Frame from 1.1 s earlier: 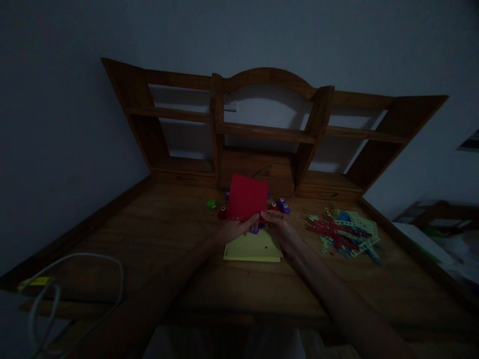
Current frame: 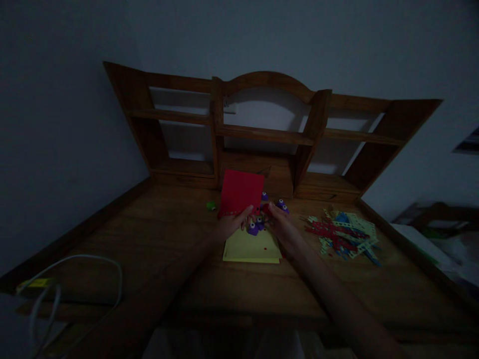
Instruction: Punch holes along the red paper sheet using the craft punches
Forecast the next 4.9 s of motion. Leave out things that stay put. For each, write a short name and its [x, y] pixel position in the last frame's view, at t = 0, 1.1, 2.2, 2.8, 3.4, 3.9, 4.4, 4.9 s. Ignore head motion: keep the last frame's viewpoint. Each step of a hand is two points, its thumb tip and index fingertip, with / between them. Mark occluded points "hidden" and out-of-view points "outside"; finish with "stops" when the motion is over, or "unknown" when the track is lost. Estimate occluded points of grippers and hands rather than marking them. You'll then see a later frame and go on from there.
red craft punch: [265, 208] [262, 209] [264, 210] [259, 216] [258, 219] stops
left hand: [252, 206]/[250, 224] [251, 209]/[245, 224] [251, 208]/[251, 227] [252, 210]/[249, 228] stops
right hand: [271, 207]/[265, 207] [267, 208]/[264, 206] [267, 208]/[264, 207] [262, 212]/[262, 211] [261, 214]/[259, 215] [261, 215]/[258, 215] [260, 215]/[259, 217] [259, 215]/[261, 219]

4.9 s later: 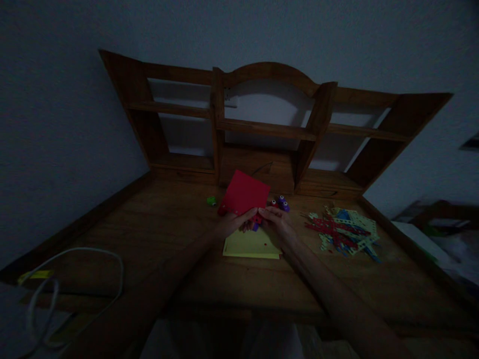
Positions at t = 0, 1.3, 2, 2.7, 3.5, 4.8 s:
red paper sheet: [245, 195] [251, 188] [251, 189] [250, 188] [242, 183] [247, 186]
red craft punch: [258, 216] [276, 208] [273, 209] [265, 217] [284, 206] [279, 216]
left hand: [255, 209]/[253, 226] [254, 205]/[248, 212] [253, 205]/[248, 208] [253, 204]/[247, 208] [244, 197]/[241, 206] [245, 202]/[242, 213]
right hand: [259, 211]/[261, 215] [280, 199]/[271, 210] [276, 198]/[269, 212] [264, 208]/[265, 222] [284, 208]/[282, 202] unknown

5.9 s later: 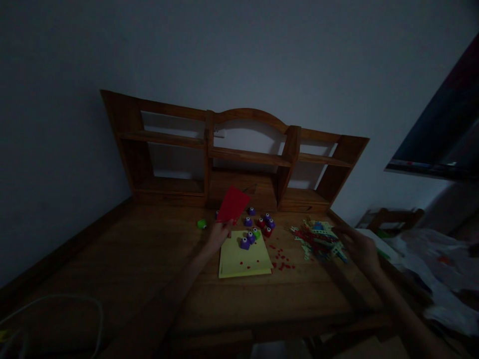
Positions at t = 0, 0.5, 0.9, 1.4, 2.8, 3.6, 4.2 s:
red paper sheet: [233, 205] [231, 206] [237, 210] [245, 214] [252, 208] [268, 205] [255, 211]
left hand: [234, 220]/[231, 229] [237, 221]/[232, 227] [245, 227]/[241, 228] [246, 228]/[244, 235] [230, 213]/[230, 221] [234, 216]/[234, 211] [237, 217]/[239, 217]

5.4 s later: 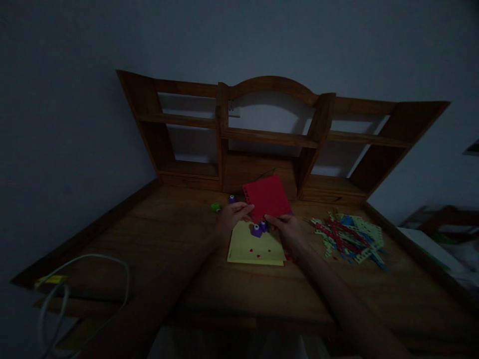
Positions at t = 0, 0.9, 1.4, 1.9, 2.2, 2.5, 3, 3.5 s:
red paper sheet: [267, 198] [237, 182] [239, 182] [240, 182] [239, 182] [239, 183] [240, 183] [244, 184]
left hand: [253, 206]/[253, 211] [242, 200]/[240, 201] [243, 199]/[240, 202] [242, 199]/[241, 201] [243, 199]/[241, 201] [242, 199]/[240, 202] [242, 199]/[241, 202] [242, 200]/[242, 207]
right hand: [268, 217]/[271, 226] [282, 221]/[284, 217] [285, 218]/[288, 216] [285, 220]/[287, 216] [286, 220]/[286, 217] [284, 218]/[284, 211] [267, 229]/[263, 219] [263, 225]/[263, 217]

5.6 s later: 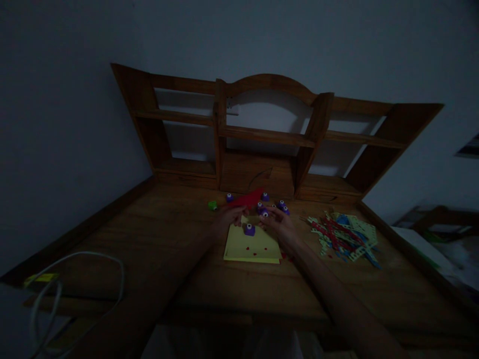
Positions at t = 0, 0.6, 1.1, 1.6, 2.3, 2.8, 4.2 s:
red paper sheet: [245, 201] [246, 188] [252, 188] [256, 195] [256, 197] [257, 198] [248, 192]
left hand: [244, 204]/[247, 209] [253, 210]/[251, 218] [252, 209]/[247, 222] [257, 215]/[250, 226] [256, 218]/[251, 228] [258, 220]/[252, 228] [246, 203]/[247, 203]
right hand: [262, 218]/[262, 210] [264, 217]/[264, 206] [263, 218]/[263, 209] [262, 218]/[261, 216] [263, 217]/[265, 222] [263, 218]/[264, 221] [272, 206]/[265, 216]

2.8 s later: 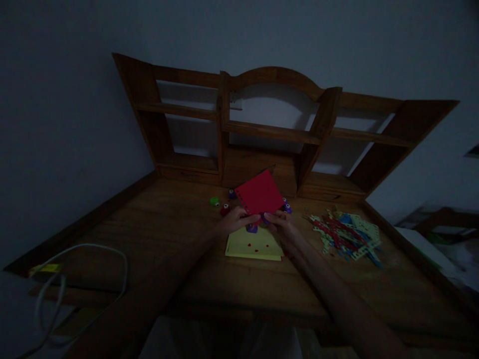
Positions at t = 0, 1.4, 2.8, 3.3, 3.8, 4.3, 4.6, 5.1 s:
red paper sheet: [260, 194] [251, 189] [254, 186] [254, 187] [257, 192] stops
left hand: [260, 217]/[254, 225] [248, 200]/[249, 200] [254, 205]/[247, 217] [255, 206]/[248, 216] [257, 213]/[252, 220] [258, 214]/[254, 219] [258, 215]/[254, 218] [258, 217]/[257, 216]
right hand: [265, 216]/[267, 218] [275, 204]/[267, 213] [263, 217]/[266, 208] [264, 217]/[265, 208] [267, 211]/[265, 212] stops

